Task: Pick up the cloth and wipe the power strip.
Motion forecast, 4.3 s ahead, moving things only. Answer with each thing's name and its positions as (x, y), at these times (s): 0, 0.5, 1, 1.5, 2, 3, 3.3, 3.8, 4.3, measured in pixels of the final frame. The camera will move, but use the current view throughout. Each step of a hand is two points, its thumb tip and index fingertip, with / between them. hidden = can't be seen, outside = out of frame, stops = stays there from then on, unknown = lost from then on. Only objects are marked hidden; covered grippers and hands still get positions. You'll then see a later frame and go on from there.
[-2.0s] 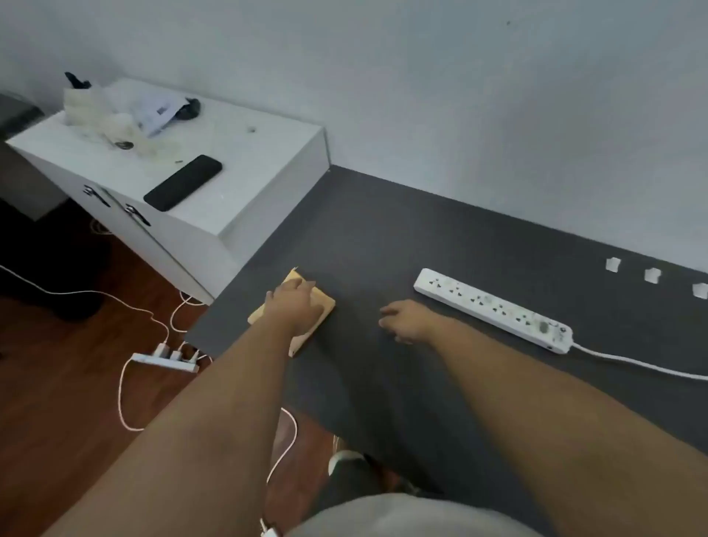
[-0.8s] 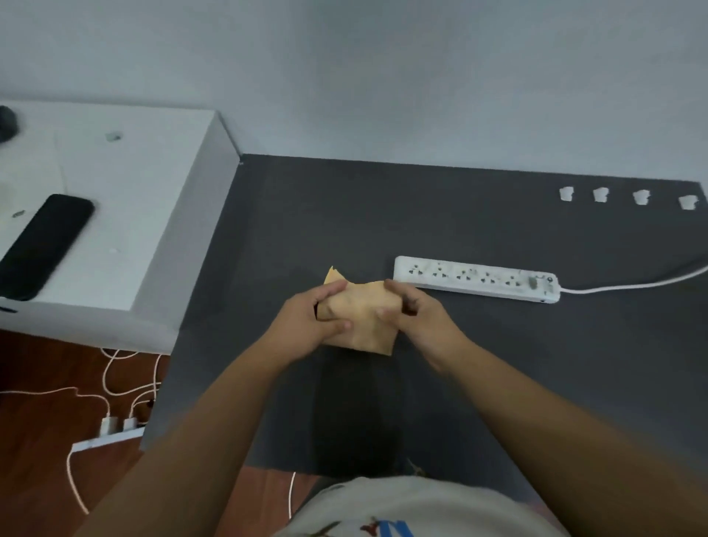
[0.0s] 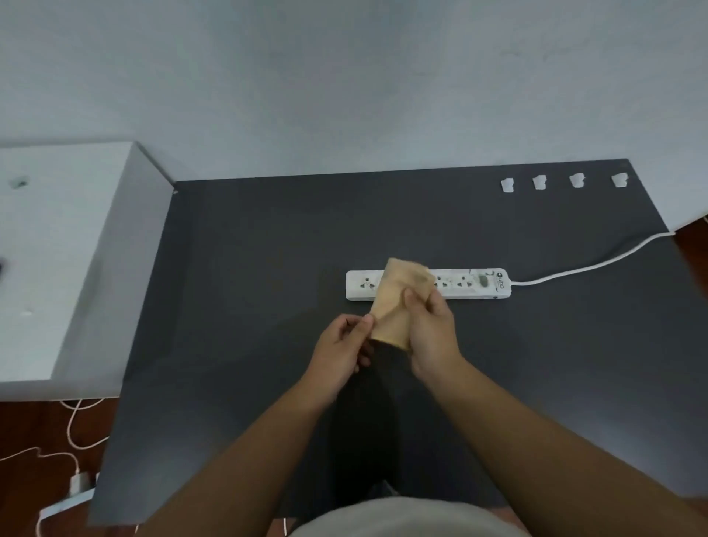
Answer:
yellow cloth: (398, 301) (357, 281) (380, 281) (375, 302) (394, 276) (418, 298) (438, 283) (418, 312) (463, 277)
left hand: (369, 318)/(372, 330) (358, 306)/(344, 255) (356, 302)/(352, 264) (357, 301)/(352, 264) (356, 302)/(352, 264) (385, 295)/(390, 260) (379, 294)/(388, 262) (375, 295)/(386, 264) (399, 293)/(393, 262)
right hand: (405, 291)/(403, 282) (376, 285)/(354, 268) (398, 291)/(377, 275) (394, 301)/(372, 287) (417, 287)/(396, 271) (440, 307)/(417, 292) (458, 297)/(436, 277) (441, 317)/(416, 303) (485, 288)/(468, 266)

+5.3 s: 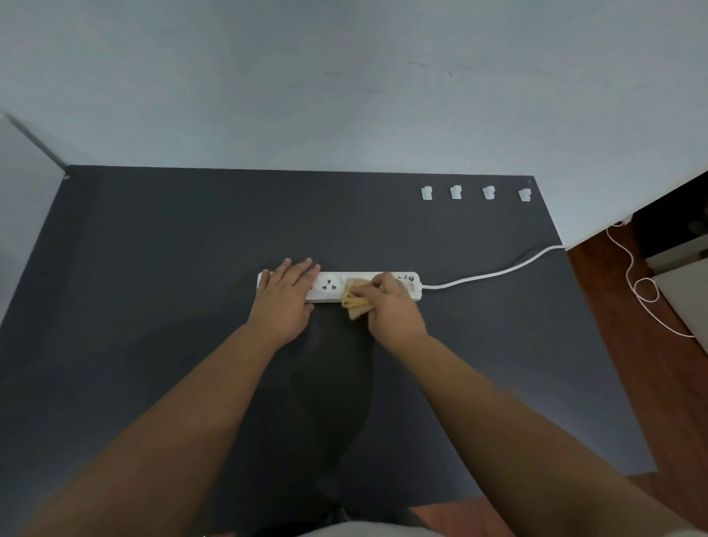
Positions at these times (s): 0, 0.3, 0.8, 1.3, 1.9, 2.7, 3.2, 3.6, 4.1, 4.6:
yellow cloth: (356, 298) (376, 285) (399, 297) (414, 289) (388, 309) (431, 286) (445, 291) (385, 269) (298, 293) (275, 297)
left hand: (311, 301)/(314, 260) (307, 306)/(314, 262) (303, 307)/(314, 264) (303, 305)/(315, 264) (299, 305)/(315, 263) (305, 305)/(315, 264) (327, 291)/(323, 291) (286, 301)/(284, 265) (264, 310)/(255, 271) (260, 306)/(259, 274)
right hand: (375, 308)/(353, 292) (398, 298)/(379, 276) (417, 307)/(401, 296) (427, 290)/(415, 282) (402, 305)/(379, 290) (447, 292)/(429, 279) (454, 293)/(442, 281) (401, 282)/(387, 260) (315, 298)/(293, 282) (289, 294)/(268, 280)

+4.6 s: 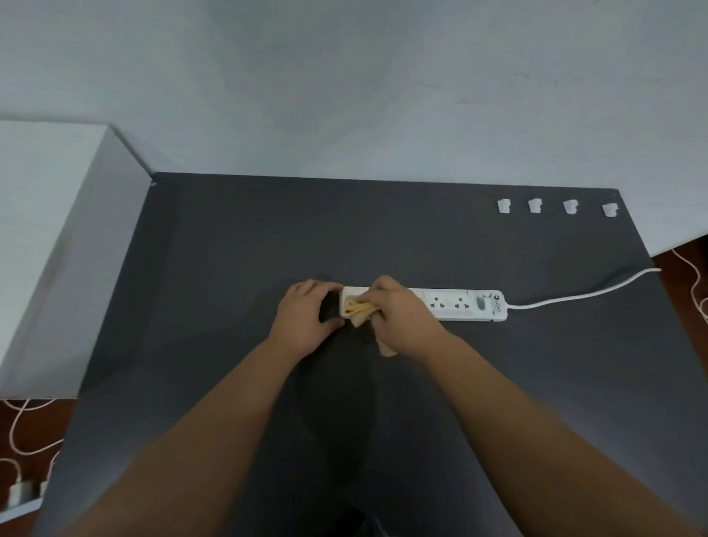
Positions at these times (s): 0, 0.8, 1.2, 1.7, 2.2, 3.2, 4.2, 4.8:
yellow cloth: (362, 313) (431, 309) (539, 307) (582, 303) (606, 292) (666, 275) (601, 282) (646, 284)
left hand: (341, 320)/(340, 286) (393, 311)/(399, 279) (503, 314)/(506, 287) (519, 310)/(509, 288) (519, 309)/(511, 299) (509, 308)/(513, 300) (514, 310)/(513, 299) (515, 316)/(515, 302)
right hand: (376, 311)/(354, 295) (453, 332)/(433, 312) (549, 305)/(541, 290) (588, 296)/(590, 301) (618, 293)/(610, 288) (676, 287)/(675, 280) (609, 307)/(605, 286) (657, 304)/(648, 286)

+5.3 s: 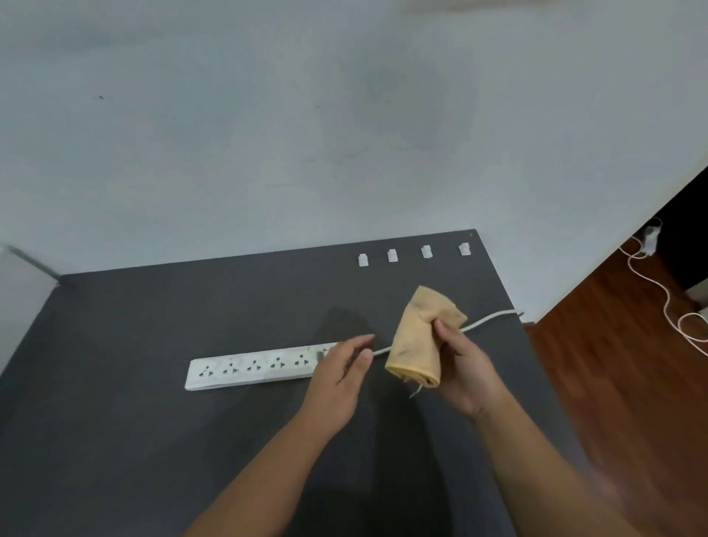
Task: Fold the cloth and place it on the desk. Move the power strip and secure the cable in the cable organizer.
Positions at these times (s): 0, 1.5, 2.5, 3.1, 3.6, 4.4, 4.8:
yellow cloth: (421, 337) (109, 411) (21, 476) (19, 472) (12, 472) stops
left hand: (369, 352)/(377, 338) (90, 391)/(102, 392) outside (24, 475)/(17, 437) (129, 416)/(136, 376) (204, 380)/(214, 341) (202, 390)/(212, 352)
right hand: (434, 323)/(417, 313) (90, 394)/(120, 397) (52, 456)/(56, 426) (36, 469)/(49, 430) (180, 405)/(174, 369) (345, 371)/(347, 334) (353, 350)/(334, 331)

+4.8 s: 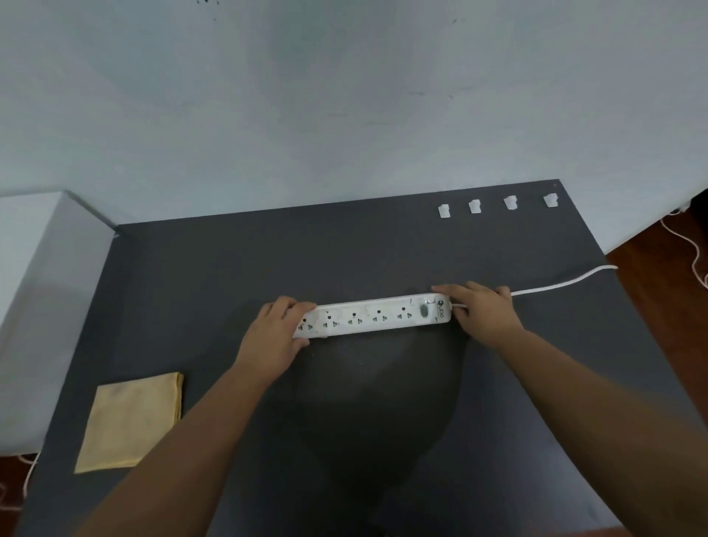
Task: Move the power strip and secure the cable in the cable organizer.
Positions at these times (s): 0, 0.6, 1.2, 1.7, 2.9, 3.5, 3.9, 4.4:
white power strip with cable: (365, 316) (326, 239) (319, 218) (316, 219) (295, 228) stops
left hand: (305, 342)/(311, 305) (270, 257)/(272, 224) (273, 224)/(265, 210) (393, 228)/(382, 198) (446, 200)/(444, 204) (442, 201)/(445, 207) (447, 200)/(451, 204) (481, 199)/(478, 201)
right hand: (458, 303)/(435, 284) (435, 231)/(436, 233) (411, 205)/(413, 211) (414, 215)/(413, 206) (476, 219)/(474, 219) (476, 212)/(476, 209) (490, 205)/(503, 203) (496, 206)/(501, 207)

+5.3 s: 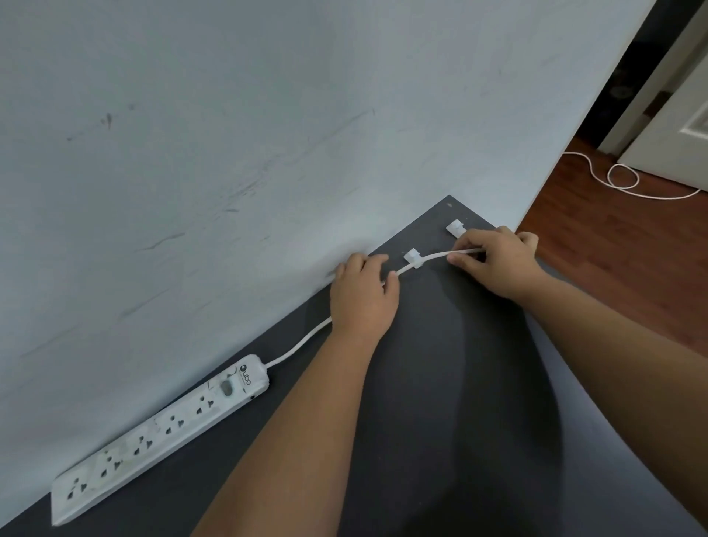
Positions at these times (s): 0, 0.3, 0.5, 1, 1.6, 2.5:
left hand: (390, 272)/(385, 259) (420, 255)/(414, 262) (417, 249)/(415, 259) (414, 253)/(411, 251) (465, 222)/(455, 232) (456, 223)/(452, 213)
right hand: (450, 250)/(458, 253) (448, 250)/(455, 255) (447, 249)/(455, 252) (457, 242)/(463, 230) (488, 232)/(476, 229) (482, 218)/(473, 218)

